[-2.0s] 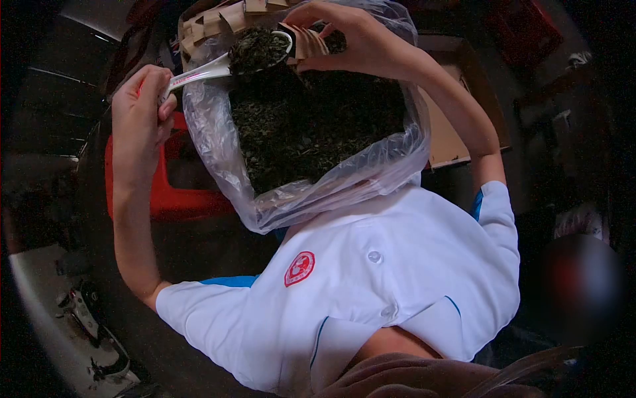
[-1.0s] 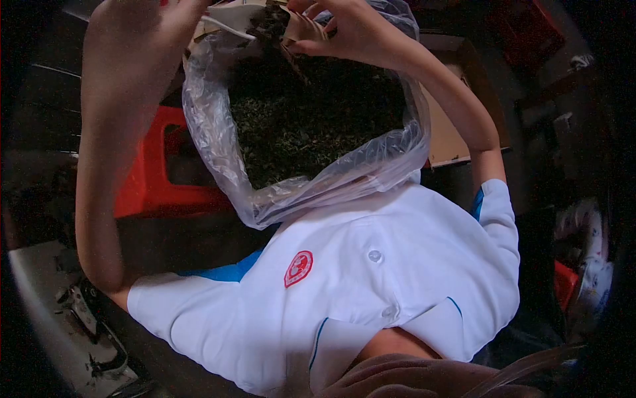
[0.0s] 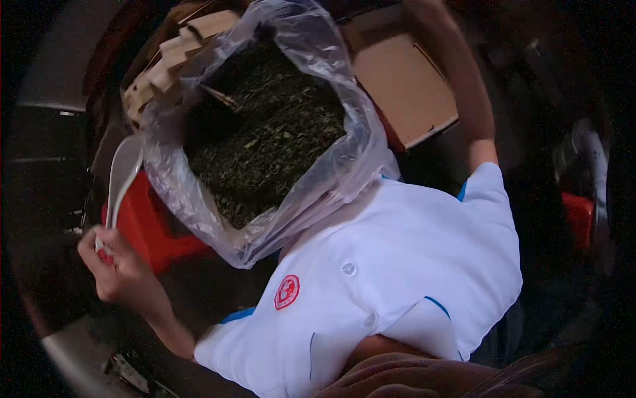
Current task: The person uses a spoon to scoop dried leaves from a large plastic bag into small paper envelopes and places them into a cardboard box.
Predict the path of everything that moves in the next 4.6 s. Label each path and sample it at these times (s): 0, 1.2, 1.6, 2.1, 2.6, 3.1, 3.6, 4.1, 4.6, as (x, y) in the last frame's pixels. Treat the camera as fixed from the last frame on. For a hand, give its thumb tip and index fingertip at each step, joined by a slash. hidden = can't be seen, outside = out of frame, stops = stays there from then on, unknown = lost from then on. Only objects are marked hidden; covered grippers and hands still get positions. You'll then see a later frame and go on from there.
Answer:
white ceramic spoon: (118, 189) (125, 205) (131, 204) (127, 219) (128, 217) (129, 222) (195, 114) (210, 126) (196, 133)
small brown paper envelope: hidden hidden (201, 38) (216, 87) (246, 71) (220, 83) (209, 78) (234, 69) (219, 73)
left hand: (101, 227)/(99, 227) (109, 247)/(108, 247) (118, 243)/(115, 245) (117, 251)/(117, 255) (117, 250)/(117, 254) (119, 255)/(119, 256) (204, 130)/(192, 134) (197, 121)/(194, 129) (165, 137)/(175, 144)
right hand: outside (361, 20)/(371, 4) (202, 74)/(192, 62) (191, 56)/(188, 49) (292, 56)/(238, 47) (266, 67)/(208, 53) (240, 101)/(187, 55) (255, 89)/(215, 46) (247, 89)/(208, 49)

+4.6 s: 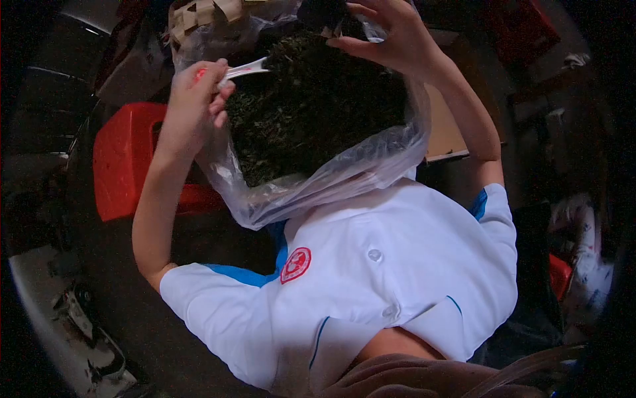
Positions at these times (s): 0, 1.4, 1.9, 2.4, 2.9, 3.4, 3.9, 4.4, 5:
white ceramic spoon: (256, 67) (215, 23) (186, 84) (188, 144) (184, 103) (180, 107) (187, 93) (198, 70) (260, 72)
small brown paper envelope: (323, 15) (290, 35) (332, 14) (439, 30) (428, 46) (431, 45) hidden hidden hidden
left hand: (223, 58)/(228, 70) (209, 57)/(200, 63) (179, 119)/(174, 119) (166, 173)/(161, 173) (150, 139)/(146, 138) (154, 139)/(149, 139) (160, 125)/(155, 125) (186, 77)/(179, 83) (242, 58)/(236, 72)
right hand: (340, 42)/outside (304, 55)/(291, 12) (342, 15)/outside (432, 26)/(443, 12) (425, 43)/(436, 32) (428, 50)/(437, 33) outside outside (370, 8)/outside

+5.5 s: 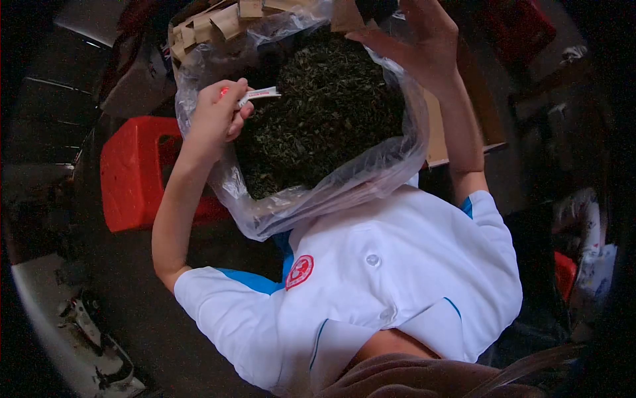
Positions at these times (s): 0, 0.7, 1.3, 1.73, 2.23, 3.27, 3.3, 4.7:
white ceramic spoon: (271, 93) (167, 75) (189, 59) (185, 22) (147, 45) hidden hidden (167, 88)
small brown paper envelope: (358, 14) (291, 47) (294, 53) (294, 43) (285, 23) hidden hidden hidden
left hand: (244, 79)/(251, 92) (125, 73)/(137, 84) (147, 38)/(145, 58) outside/(135, 9) (124, 43)/(115, 58) unknown
right hand: (356, 34)/outside (302, 67)/(283, 21) (299, 69)/(287, 34) (297, 59)/(283, 17) (301, 40)/outside unknown

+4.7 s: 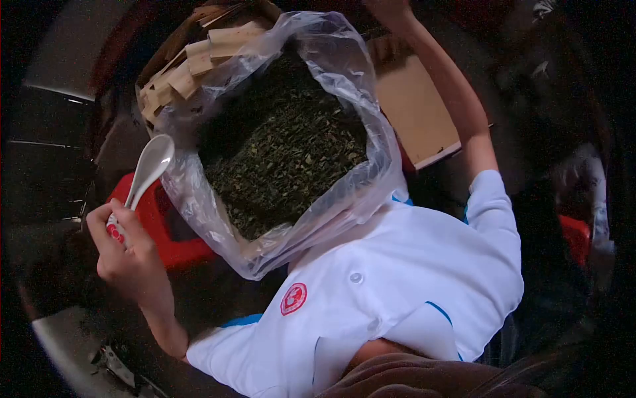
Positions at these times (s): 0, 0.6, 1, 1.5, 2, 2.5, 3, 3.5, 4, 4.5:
white ceramic spoon: (139, 183) (200, 153) (225, 133) (234, 146) (178, 167) (172, 163) (171, 164) (177, 149) (187, 137) (151, 156)
small brown paper envelope: hidden (219, 42) (271, 55) (264, 98) (262, 106) (261, 104) (260, 104) (264, 101) (268, 102) (236, 119)
left hand: (117, 204)/(115, 206) (201, 160)/(193, 172) (226, 136)/(214, 140) (207, 137)/(216, 146) (142, 174)/(155, 177) (132, 171)/(147, 174) (131, 166)/(146, 172) (135, 145)/(146, 154) (155, 121)/(164, 133) (107, 141)/(117, 155)
right hand: outside (224, 67)/(218, 30) (242, 73)/(201, 18) (275, 135)/(238, 70) (263, 135)/(228, 92) (255, 136)/(232, 100) (255, 137)/(231, 98) (261, 127)/(235, 92) (265, 128)/(240, 94) (235, 150)/(221, 121)

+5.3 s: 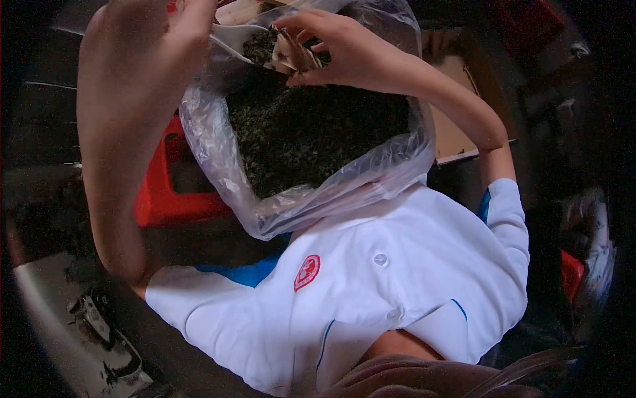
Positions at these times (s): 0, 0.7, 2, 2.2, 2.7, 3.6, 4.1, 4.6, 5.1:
white ceramic spoon: (221, 35) (174, 75) (163, 112) (166, 109) (151, 137) (261, 66) (276, 86) (270, 88) (195, 101)
small brown paper envelope: (292, 55) (288, 30) (449, 38) (450, 34) (454, 32) hidden hidden hidden hidden
small brown paper envelope: hidden hidden outside outside outside outside (377, 1) outside (311, 34)
left hand: outside/(180, 10) (176, 126)/(165, 125) (151, 167)/(145, 165) (153, 165)/(147, 162) (146, 187)/(137, 186) (259, 72)/(248, 76) (256, 67)/(253, 83) (246, 70)/(254, 84) (167, 92)/(179, 103)
right hand: (293, 76)/(279, 27) (300, 47)/(275, 2) (449, 31)/(460, 21) (447, 31)/(458, 19) (455, 12)/outside outside (389, 27)/outside (353, 26)/outside (321, 58)/(300, 5)

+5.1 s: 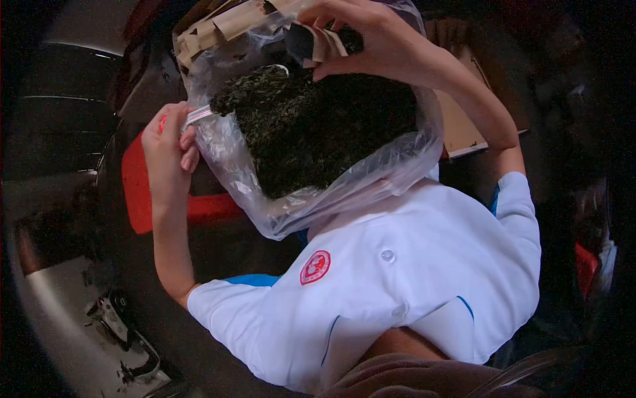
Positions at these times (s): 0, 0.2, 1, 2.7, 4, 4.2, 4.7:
white ceramic spoon: (209, 110) (193, 110) (201, 59) (131, 175) (133, 194) (135, 194) (137, 199)
small brown paper envelope: (316, 45) (302, 56) (306, 53) hidden (399, 33) (398, 34) (415, 27)
left hand: (181, 102)/(194, 112) (162, 104)/(176, 113) (154, 40)/(158, 54) (121, 221)/(119, 223) (118, 232)/(121, 234) stops
right hand: (324, 70)/(302, 18) (308, 82)/(288, 35) (310, 73)/(306, 37) outside (401, 43)/(412, 27) (399, 43)/(407, 28) (410, 27)/(417, 11)

